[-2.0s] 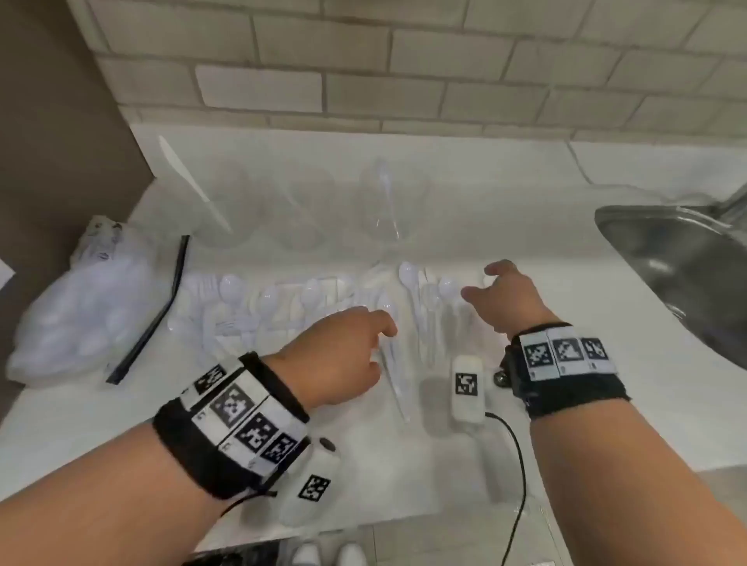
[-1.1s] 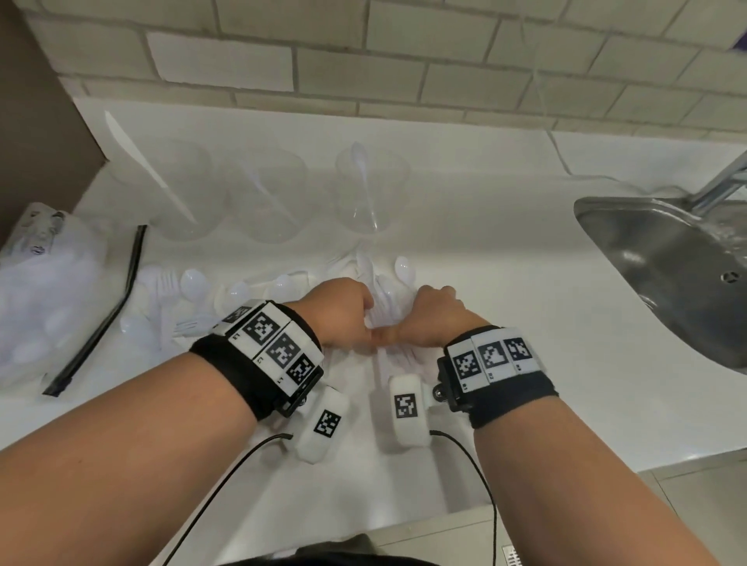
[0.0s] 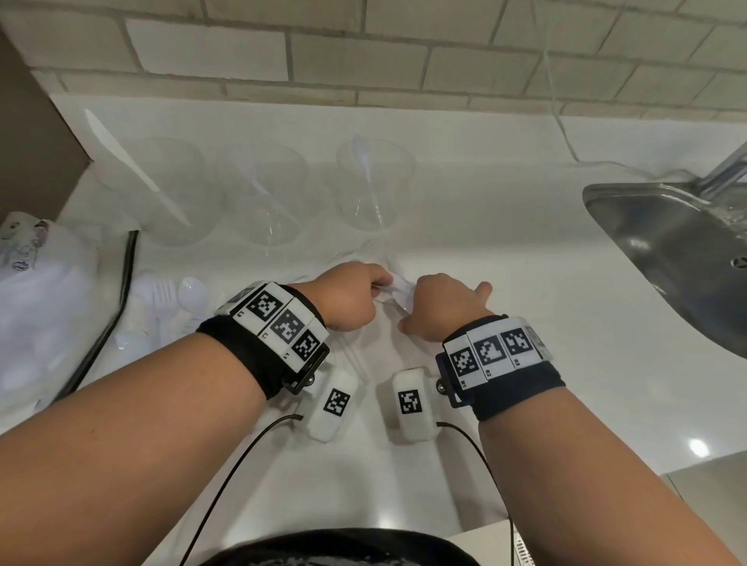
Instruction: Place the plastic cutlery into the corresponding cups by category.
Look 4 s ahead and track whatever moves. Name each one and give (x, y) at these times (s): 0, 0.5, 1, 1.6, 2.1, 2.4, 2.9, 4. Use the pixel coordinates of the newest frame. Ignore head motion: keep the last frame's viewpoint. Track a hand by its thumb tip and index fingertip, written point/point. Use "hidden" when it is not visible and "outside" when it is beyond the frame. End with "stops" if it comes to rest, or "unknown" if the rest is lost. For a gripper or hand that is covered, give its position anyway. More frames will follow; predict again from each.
bunch of white plastic cutlery: (398, 292) (387, 279) (394, 272) (323, 105) (235, 89) (229, 103) (158, 166) (119, 187)
left hand: (360, 302)/(389, 279) (363, 287)/(385, 265) (345, 280)/(358, 264) (267, 216)/(310, 254) (217, 205)/(275, 228) (195, 181)/(247, 169) (201, 169)/(135, 46) (172, 152)/(118, 112)
right hand: (408, 316)/(425, 311) (397, 311)/(408, 299) (402, 292)/(413, 301) (282, 131)/(293, 107) (195, 139)/(214, 108) (186, 169)/(204, 108) (196, 248)/(197, 227) (174, 293)/(180, 270)

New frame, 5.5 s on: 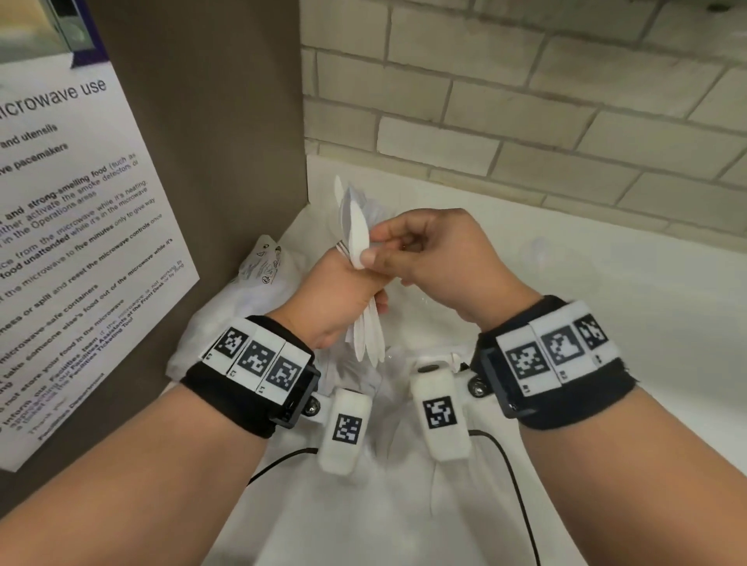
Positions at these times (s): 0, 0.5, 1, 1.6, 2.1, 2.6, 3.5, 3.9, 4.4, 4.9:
bunch of white plastic cutlery: (362, 280) (357, 264) (356, 273) (341, 257) (319, 241) (368, 259) (363, 274) (305, 259) (325, 260) (386, 262)
white plastic knives: (361, 263) (380, 275) (452, 228) (425, 240) (399, 283) (435, 180) (418, 181) (394, 138) (385, 212) (385, 212)
left hand: (400, 259)/(410, 254) (404, 266)/(405, 260) (386, 245)/(387, 266) (355, 230)/(372, 236) (345, 220)/(358, 222) (392, 268)/(399, 276) (387, 266)/(385, 280) (319, 236)/(324, 246) (342, 240)/(348, 253) (403, 241)/(418, 251)
right hand: (361, 254)/(369, 237) (384, 231)/(384, 242) (437, 178)/(438, 195) (376, 255)/(394, 247) (363, 310)/(380, 300) (400, 186)/(398, 151) (389, 178)/(384, 184) (392, 129)/(383, 121) (379, 175)/(388, 155) (413, 227)/(400, 242)

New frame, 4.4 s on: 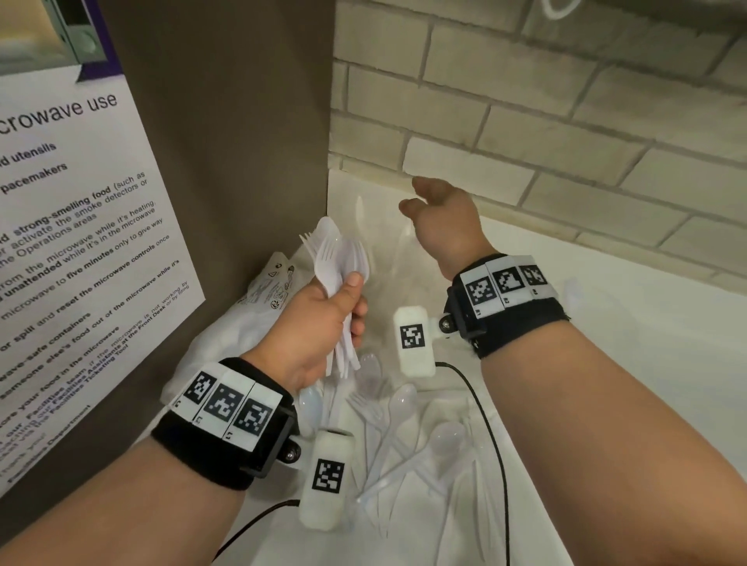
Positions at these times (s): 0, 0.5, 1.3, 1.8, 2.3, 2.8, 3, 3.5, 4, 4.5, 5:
bunch of white plastic cutlery: (338, 292) (403, 300) (410, 311) (410, 315) (411, 305) (417, 322) (415, 323) (423, 321) (403, 317) (407, 320) (451, 356)
white plastic forks: hidden (425, 289) (466, 287) (478, 272) (500, 272) (492, 263) (515, 257) (494, 282) (570, 222) (486, 271) (477, 284)
left hand: (359, 272)/(364, 286) (426, 279)/(440, 291) (437, 303)/(444, 311) (450, 315)/(447, 322) (462, 349)/(440, 310) (446, 282)/(448, 305) (435, 300)/(451, 308) (438, 300)/(459, 324) (418, 293)/(432, 313) (421, 298)/(435, 318) (478, 345)/(483, 374)
right hand: (404, 202)/(414, 180) (437, 264)/(421, 279) (492, 240)/(471, 249) (429, 280)/(439, 274) (512, 223)/(527, 233) (464, 252)/(467, 257) (520, 237)/(527, 226) (452, 285)/(466, 265) (562, 198)/(559, 187) (488, 227)/(488, 236) (480, 309)/(466, 271)

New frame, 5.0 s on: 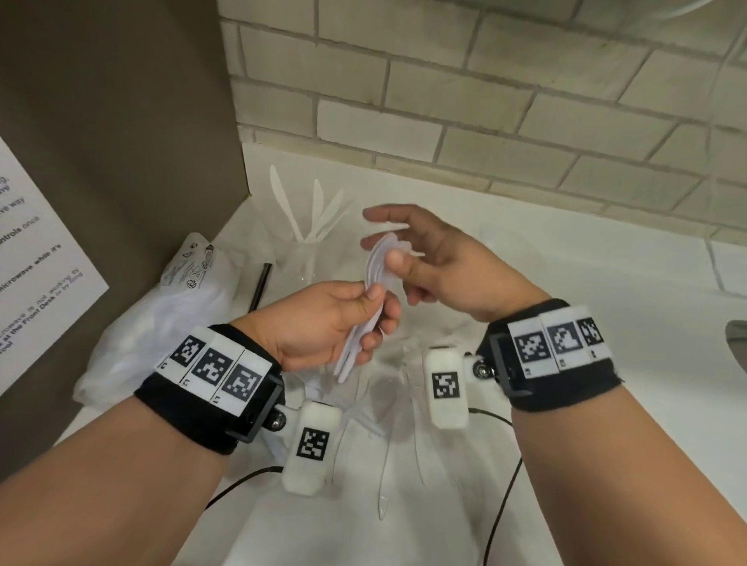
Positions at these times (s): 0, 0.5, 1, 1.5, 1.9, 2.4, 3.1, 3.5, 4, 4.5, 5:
bunch of white plastic cutlery: (368, 303) (475, 281) (500, 258) (490, 261) stops
bunch of white plastic forks, spoons and knives: (373, 414) (373, 414) (373, 414) (373, 414) (373, 414) (373, 414) (411, 401) (413, 403) (416, 410) (419, 405) (430, 396)
left hand: (388, 288)/(397, 315) (408, 328)/(408, 329) (367, 382)/(373, 341) (362, 428)/(368, 352) (387, 399)/(380, 365) (348, 416)/(363, 380) (375, 394)/(395, 369) (355, 370)/(383, 359) (310, 373)/(311, 371) (326, 375)/(348, 358) (372, 364)/(409, 310)
right hand: (386, 254)/(369, 220) (500, 240)/(495, 241) (512, 220)/(515, 213) (464, 334)/(448, 316) (465, 333)/(459, 336) (468, 394)/(483, 380) (374, 408)/(416, 386) (387, 414)/(425, 369) (394, 419)/(425, 381) (400, 422)/(422, 376) (431, 420)/(432, 356)

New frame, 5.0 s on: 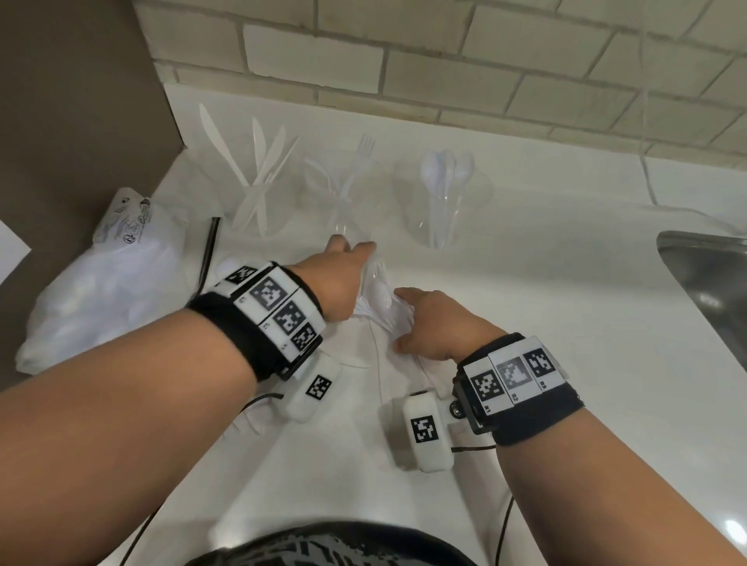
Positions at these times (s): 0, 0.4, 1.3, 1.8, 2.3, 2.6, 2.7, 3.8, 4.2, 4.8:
bunch of white plastic forks, spoons and knives: (384, 303) (394, 308) (373, 311) (362, 304) (410, 107) (341, 136) (336, 146) (269, 187) (249, 191) (259, 188)
left hand: (337, 302)/(368, 247) (365, 317)/(371, 275) (333, 313)/(345, 287) (321, 299)/(326, 282) (312, 221)/(351, 265) (299, 217)/(336, 221) (299, 214)/(334, 218) (325, 166)/(311, 81) (289, 148)/(268, 58) (302, 144)/(281, 70)
right hand: (398, 347)/(396, 289) (398, 331)/(416, 318) (396, 348)/(403, 334) (390, 331)/(387, 319) (367, 153)/(376, 118) (299, 178)/(313, 155) (293, 177)/(309, 163) (258, 284)/(259, 257) (258, 301)/(265, 270) (270, 266)/(308, 268)

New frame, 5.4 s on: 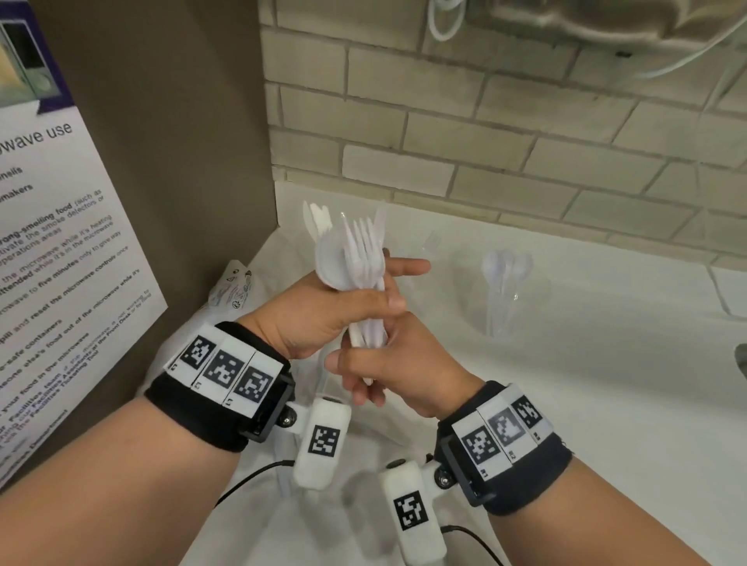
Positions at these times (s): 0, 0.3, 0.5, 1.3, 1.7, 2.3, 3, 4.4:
bunch of white plastic forks, spoons and knives: (362, 280) (320, 270) (339, 258) (362, 259) (370, 279) (370, 275) (285, 290) (328, 298)
three white plastic knives: hidden hidden hidden (360, 236) (364, 244) (372, 220) (389, 168) (341, 232)
left hand: (410, 303)/(417, 292) (351, 263)/(359, 268) (364, 275)/(357, 276) (375, 284)/(356, 256) (382, 290)/(366, 273) (381, 290)/(363, 277) (318, 273)/(329, 263) (349, 269)/(359, 291)
right hand: (328, 361)/(342, 356) (386, 272)/(399, 273) (375, 228)/(382, 222) (343, 238)/(362, 247) (361, 222)/(363, 239) (373, 179)/(371, 184) (394, 150)/(388, 146) (389, 226)/(380, 219)

